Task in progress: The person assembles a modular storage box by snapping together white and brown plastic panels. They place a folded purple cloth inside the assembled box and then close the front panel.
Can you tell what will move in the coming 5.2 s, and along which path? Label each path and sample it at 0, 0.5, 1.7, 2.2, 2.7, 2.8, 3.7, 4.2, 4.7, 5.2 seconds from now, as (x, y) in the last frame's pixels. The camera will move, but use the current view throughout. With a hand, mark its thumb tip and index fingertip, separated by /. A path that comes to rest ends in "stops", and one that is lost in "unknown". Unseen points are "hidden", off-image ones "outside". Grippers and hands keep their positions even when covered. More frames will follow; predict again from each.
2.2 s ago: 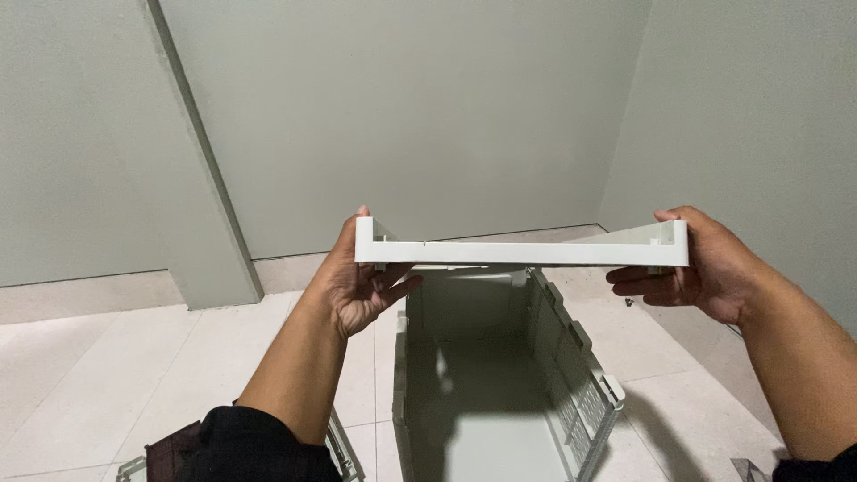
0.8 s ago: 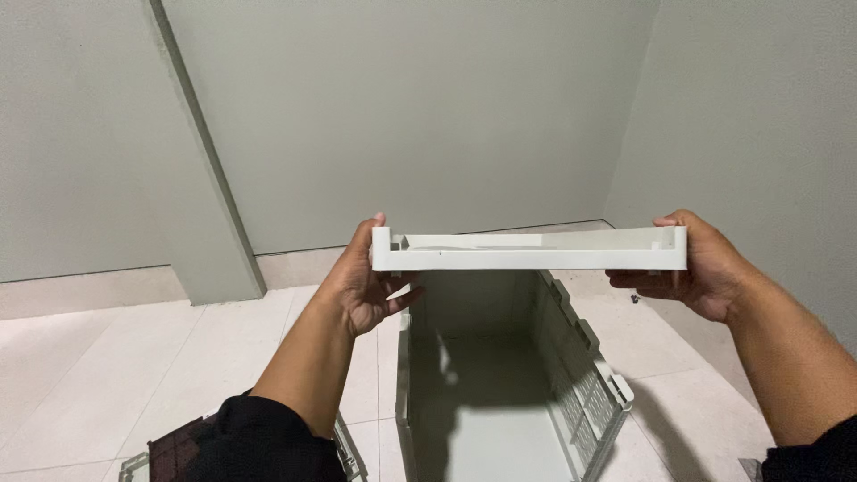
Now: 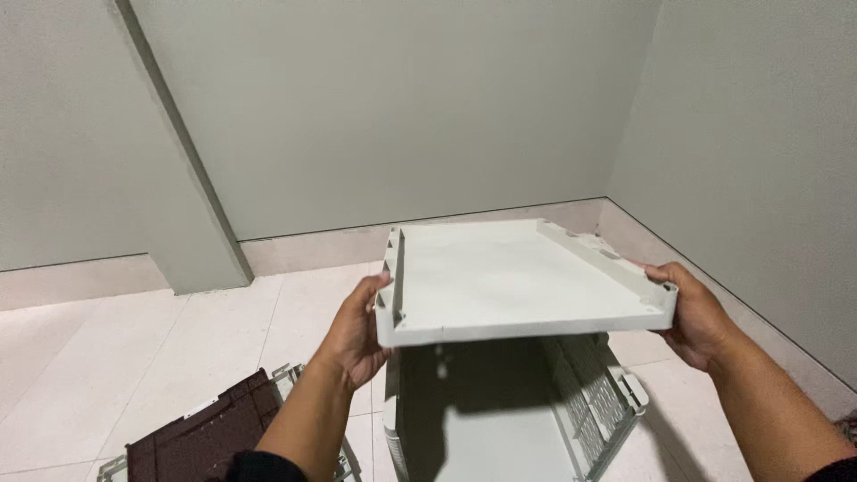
white plastic top panel: (506, 277) (502, 306) (498, 312) (497, 310) (493, 288) (493, 292) (495, 296) (500, 298) (514, 297) (514, 282)
left hand: (387, 271)/(412, 293) (417, 342)/(396, 324) (409, 353)/(388, 332) (385, 365)/(379, 357) (393, 381)/(380, 361) (393, 378)/(381, 359) (382, 369)/(376, 346) (380, 368)/(372, 352) (387, 374)/(381, 356) (281, 402)/(295, 379)
right hand: (653, 269)/(629, 273) (653, 320)/(631, 307) (647, 345)/(628, 337) (653, 343)/(645, 349) (664, 349)/(633, 357) (664, 350)/(639, 348) (622, 392)/(627, 379) (618, 394)/(625, 370) (654, 389)/(662, 373) (595, 436)/(588, 415)

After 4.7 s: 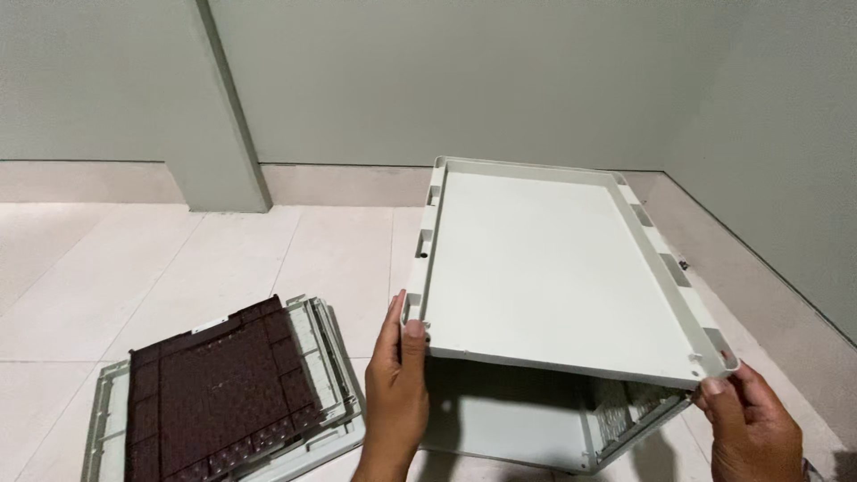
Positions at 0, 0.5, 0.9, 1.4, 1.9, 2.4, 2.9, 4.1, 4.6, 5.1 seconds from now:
white plastic top panel: (546, 261) (532, 243) stops
brown woven door panel: (220, 390) (220, 390) (220, 390) (207, 380) (228, 350) (379, 364) (511, 392) outside outside outside
left hand: (414, 319)/(405, 299) (290, 333)/(306, 311) (143, 385)/(171, 372) (139, 426)/(127, 420) (125, 403)/(120, 399) (208, 377)/(221, 366) (364, 386)/(367, 384) outside outside outside
right hand: (713, 379)/(722, 364) (631, 420)/(626, 396) (327, 394)/(331, 369) (281, 384)/(293, 367) (317, 390)/(324, 347) (483, 436)/(497, 404) (606, 441)/(614, 408) (684, 471)/(683, 424) outside outside

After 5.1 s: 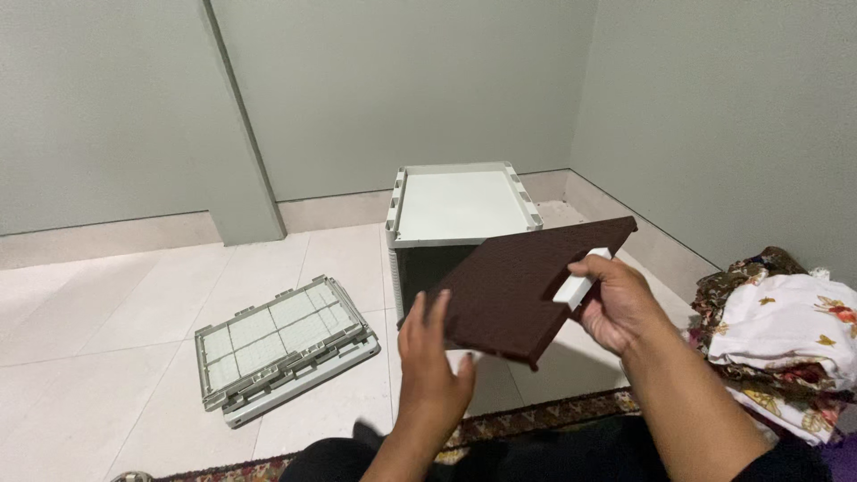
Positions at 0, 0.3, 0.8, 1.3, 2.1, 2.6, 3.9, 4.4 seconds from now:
brown woven door panel: (516, 291) (509, 319) (489, 318) (486, 322) (467, 294) (482, 303) (471, 318) (477, 314)
left hand: (465, 362)/(446, 292) (419, 353)/(391, 331) (401, 330)/(404, 324) (410, 339)/(410, 331) (409, 294)/(415, 285) (456, 275)/(466, 248) (431, 329)/(437, 297) (440, 315)/(448, 291)
right hand: (577, 263)/(577, 262) (563, 297)/(562, 287) (561, 306)/(543, 283) (548, 327)/(546, 308) (551, 325)/(564, 311) (522, 319)/(531, 332) (500, 334)/(508, 340) (501, 334)/(506, 337)

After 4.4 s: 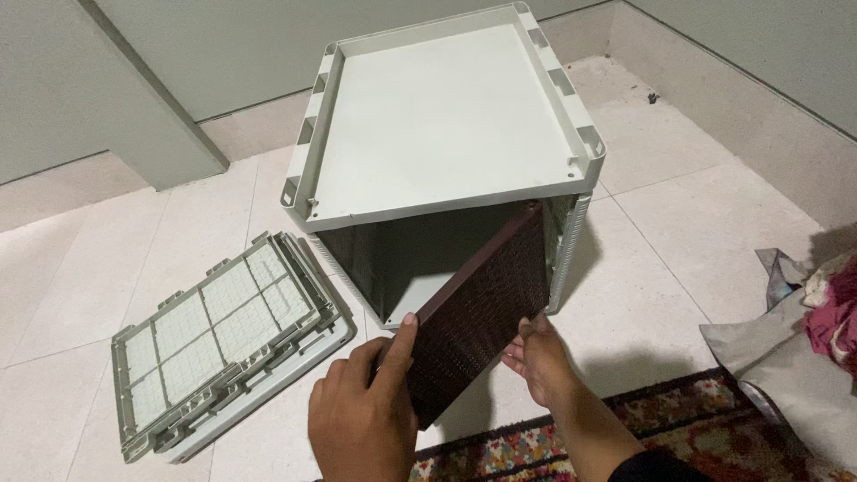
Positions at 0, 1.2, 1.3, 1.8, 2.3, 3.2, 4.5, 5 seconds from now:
brown woven door panel: (478, 312) (473, 302) (471, 296) (454, 282) (452, 270) (442, 263) stops
left hand: (399, 366)/(409, 321) (375, 325)/(410, 276) (373, 318)/(409, 266) (381, 293)/(406, 251) (357, 285)/(323, 232) (337, 249)/(319, 204) (338, 245)/(315, 198) (349, 250)/(310, 201)
right hand: (521, 320)/(529, 313) (577, 211)/(595, 186) (570, 213)/(616, 189) (476, 268)/(494, 227) (481, 251)/(505, 216) (500, 238)/(524, 210) (375, 243)/(385, 220) (541, 221)/(541, 221)

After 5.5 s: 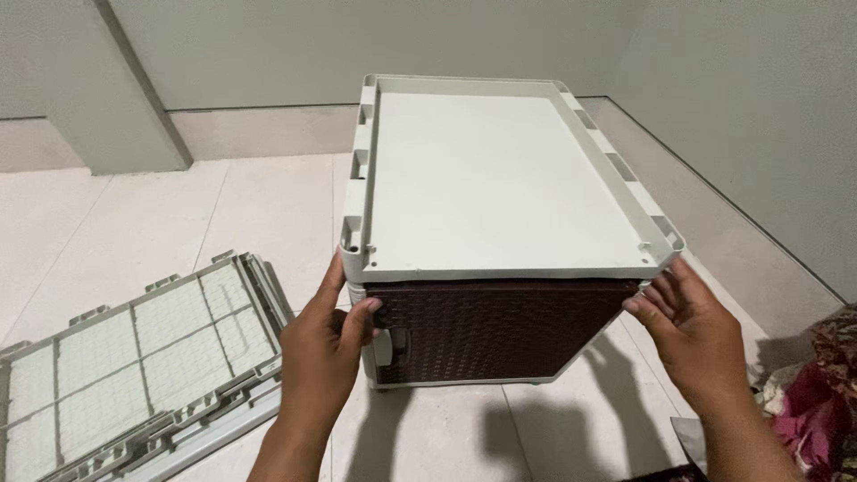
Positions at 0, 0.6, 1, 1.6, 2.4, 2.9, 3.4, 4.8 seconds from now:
white plastic box body: (358, 295) (358, 295) (358, 295) (358, 295) (358, 295) (358, 295) (595, 340) (584, 356)
left hand: (374, 307)/(341, 245) (376, 309)/(327, 220) (379, 304)/(352, 235) (372, 309)/(346, 242) (400, 321)/(378, 295) (395, 302)/(348, 236) (381, 305)/(366, 240) (377, 338)/(313, 286)
right hand: (633, 303)/(671, 251) (637, 299)/(674, 232) (628, 300)/(662, 236) (624, 301)/(659, 240) (634, 295)/(663, 236) (632, 298)/(662, 242) (630, 300)/(664, 240) (619, 318)/(658, 257)

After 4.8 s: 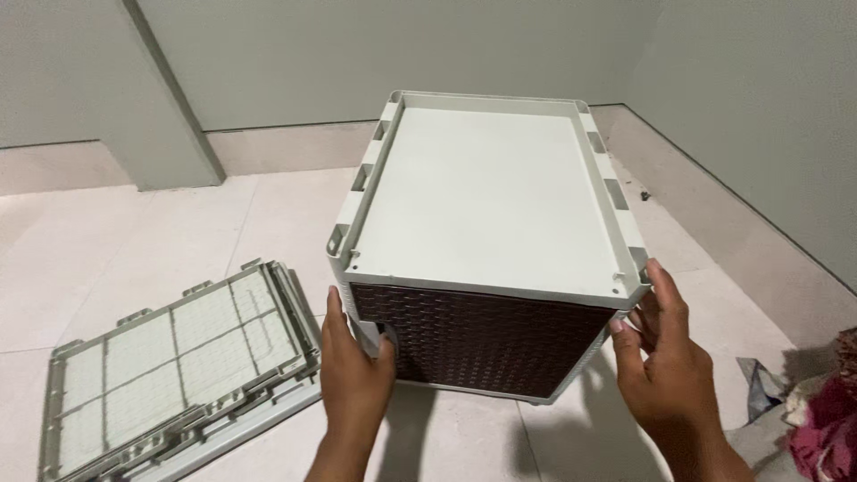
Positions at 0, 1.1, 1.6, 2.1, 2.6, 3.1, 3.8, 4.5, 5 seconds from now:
white plastic top panel: (489, 187) (489, 191) (485, 187) (490, 191) (491, 193) (487, 191) (489, 188) (483, 189) (484, 222)
brown woven door panel: (477, 343) (482, 367) (478, 370) (478, 370) (478, 370) (474, 357) (475, 347) (469, 343) hidden
white plastic box body: (583, 361) (438, 312) (438, 312) (438, 312) (438, 312) (438, 312) (438, 312) (438, 312) hidden
left hand: (386, 340)/(326, 290) (384, 401)/(366, 375) (337, 352)/(325, 325) (323, 242)/(348, 257) (330, 281)/(323, 245) (371, 368)/(334, 290) (366, 337)/(341, 303) (270, 178)/(311, 174) (363, 115)/(374, 123)
right hand: (619, 325)/(659, 265) (637, 303)/(642, 280) (637, 300)/(639, 278) (646, 299)/(646, 277) (636, 304)/(646, 270) (631, 315)/(648, 280) (636, 311)/(656, 277) (655, 180)/(655, 163) (581, 109)/(588, 107)

